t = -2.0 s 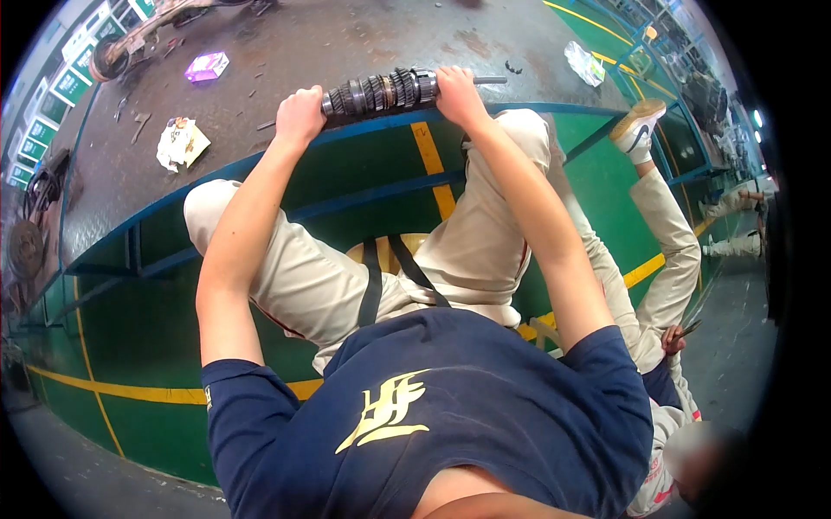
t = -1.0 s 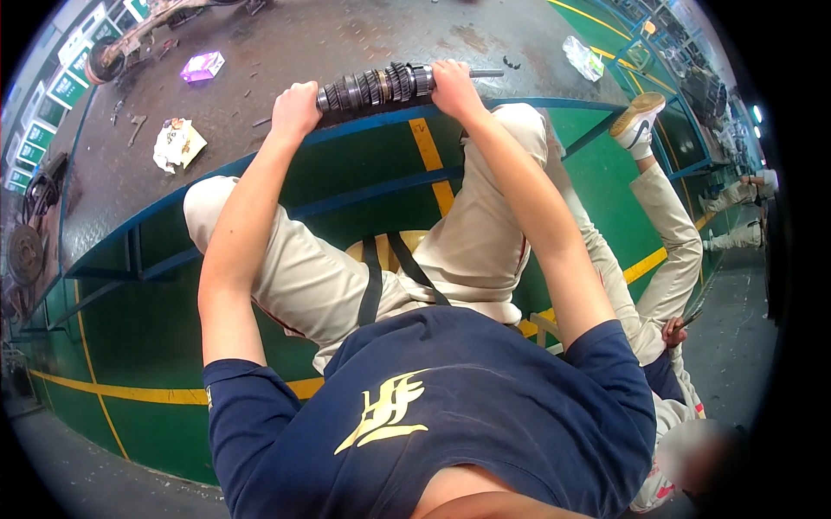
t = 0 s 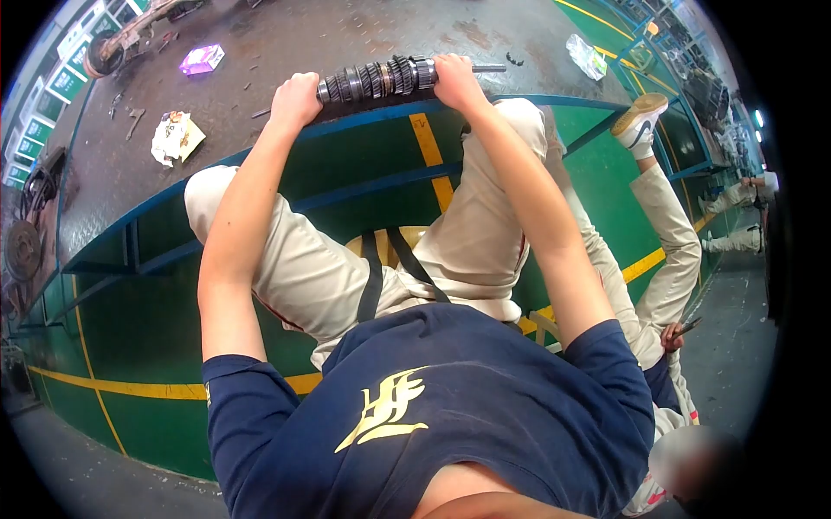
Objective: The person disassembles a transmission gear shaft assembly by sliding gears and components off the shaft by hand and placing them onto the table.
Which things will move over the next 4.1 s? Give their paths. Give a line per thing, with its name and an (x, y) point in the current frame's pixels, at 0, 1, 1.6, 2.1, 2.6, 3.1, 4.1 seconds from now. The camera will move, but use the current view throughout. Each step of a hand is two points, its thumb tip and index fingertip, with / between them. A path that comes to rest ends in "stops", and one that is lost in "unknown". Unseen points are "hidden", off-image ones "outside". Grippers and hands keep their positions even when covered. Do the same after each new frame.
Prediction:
long transmission shaft with stacked gears: (404, 75) (401, 68) (397, 64) (393, 61) (393, 62) (395, 66) (399, 72)

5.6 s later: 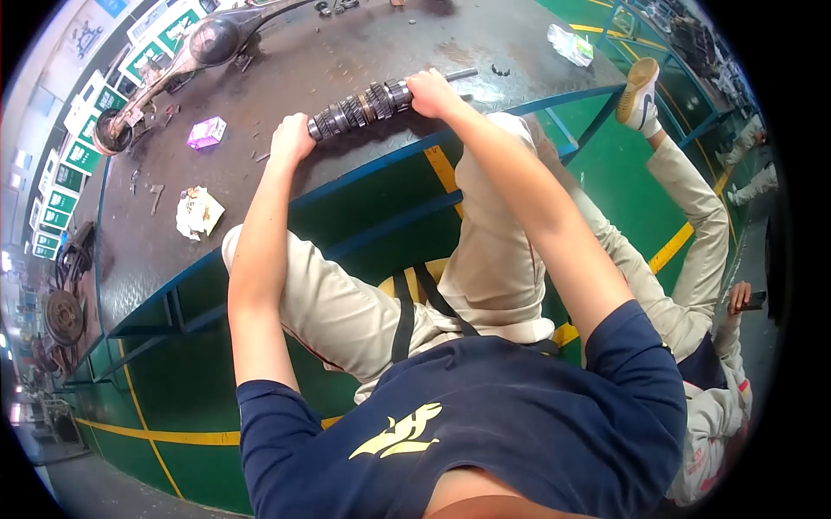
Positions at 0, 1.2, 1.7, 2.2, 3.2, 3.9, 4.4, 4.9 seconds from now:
long transmission shaft with stacked gears: (380, 100) (375, 90) (385, 105) (393, 115) (384, 107) stops
short input shaft with gear and bearing: (313, 128) (312, 118) (316, 132) (320, 144) (315, 137) stops
left hand: (306, 133)/(305, 127) (309, 122)/(308, 117) (312, 135)/(310, 130) (314, 153)/(313, 148) (312, 142)/(312, 135) stops
right hand: (415, 95)/(412, 92) (410, 86)/(406, 82) (422, 101)/(418, 97) (431, 114)/(427, 109) (422, 104)/(417, 99) stops

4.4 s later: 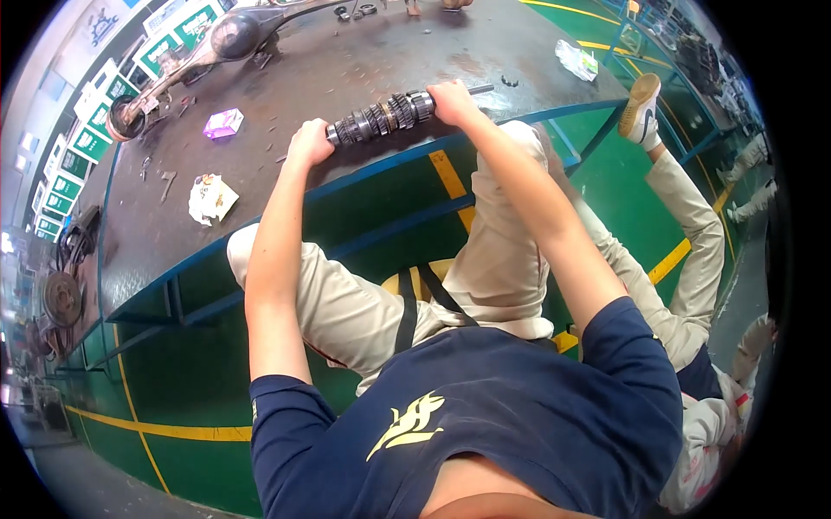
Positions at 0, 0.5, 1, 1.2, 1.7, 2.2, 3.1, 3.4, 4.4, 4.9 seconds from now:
short input shaft with gear and bearing: (331, 134) (332, 136) (330, 138) (328, 140) (321, 141) (309, 136) (276, 117) (284, 117) (286, 117) (292, 112)
left hand: (329, 141)/(330, 137) (328, 142)/(329, 138) (330, 143)/(330, 140) (329, 145)/(328, 141) (326, 147)/(323, 144) (319, 141)/(312, 142) (300, 110)/(292, 116) (307, 108)/(299, 116) (307, 106)/(299, 113) (312, 106)/(307, 110)

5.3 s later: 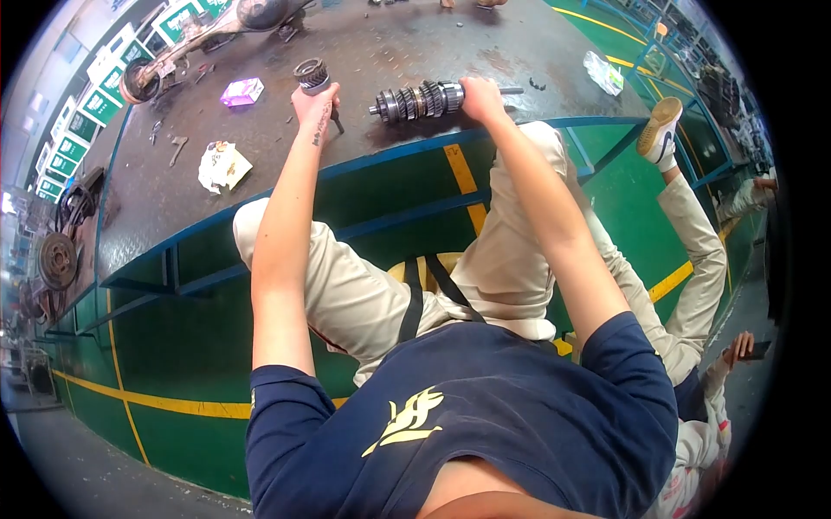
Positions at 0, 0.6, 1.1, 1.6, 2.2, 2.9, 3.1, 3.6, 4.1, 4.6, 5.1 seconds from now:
left hand: (338, 85)/(332, 87) (346, 87)/(337, 91) (347, 78)/(340, 83) (339, 63)/(325, 74) (344, 65)/(332, 79) (339, 68)/(328, 80) (330, 69)/(335, 72) (347, 74)/(338, 81) (337, 77)/(327, 83) (338, 83)/(329, 90) (328, 83)/(322, 89)

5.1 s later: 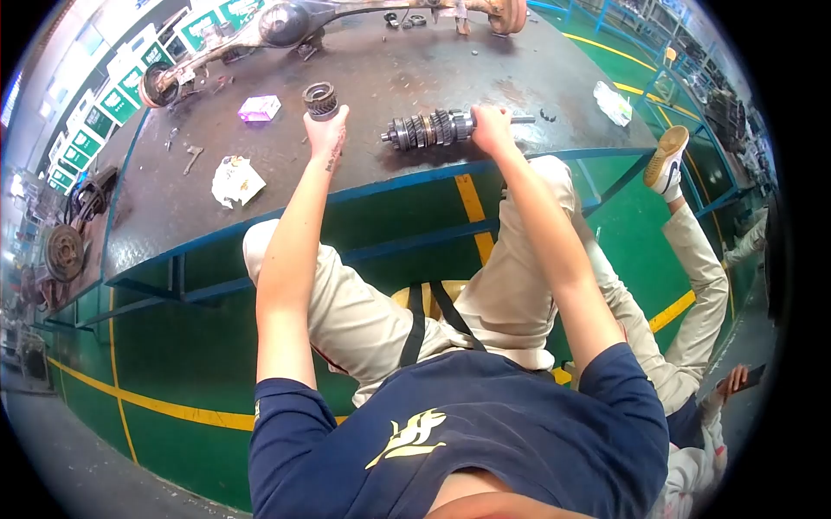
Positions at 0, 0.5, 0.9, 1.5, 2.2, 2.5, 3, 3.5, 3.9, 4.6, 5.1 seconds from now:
short input shaft with gear and bearing: (323, 113) (337, 118) (352, 117) (345, 119) (298, 148) (305, 160) (301, 129) (317, 129) (333, 147) stops
left hand: (345, 107)/(339, 113) (351, 113)/(344, 117) (361, 118)/(353, 117) (347, 120)/(343, 117) (297, 142)/(294, 141) (307, 154)/(307, 151) (329, 141)/(327, 144) (359, 138)/(370, 133) (301, 173)/(305, 171) (338, 163)/(320, 159) (332, 161)/(319, 148)
right hand: (478, 127)/(473, 119) (478, 127)/(471, 97) (442, 129)/(439, 92) (359, 132)/(349, 100) (310, 159)/(314, 140) (306, 174)/(306, 154) (315, 166)/(328, 125) (322, 171)/(319, 136) (361, 151)/(346, 99) (474, 114)/(471, 95) (499, 89)/(499, 74)

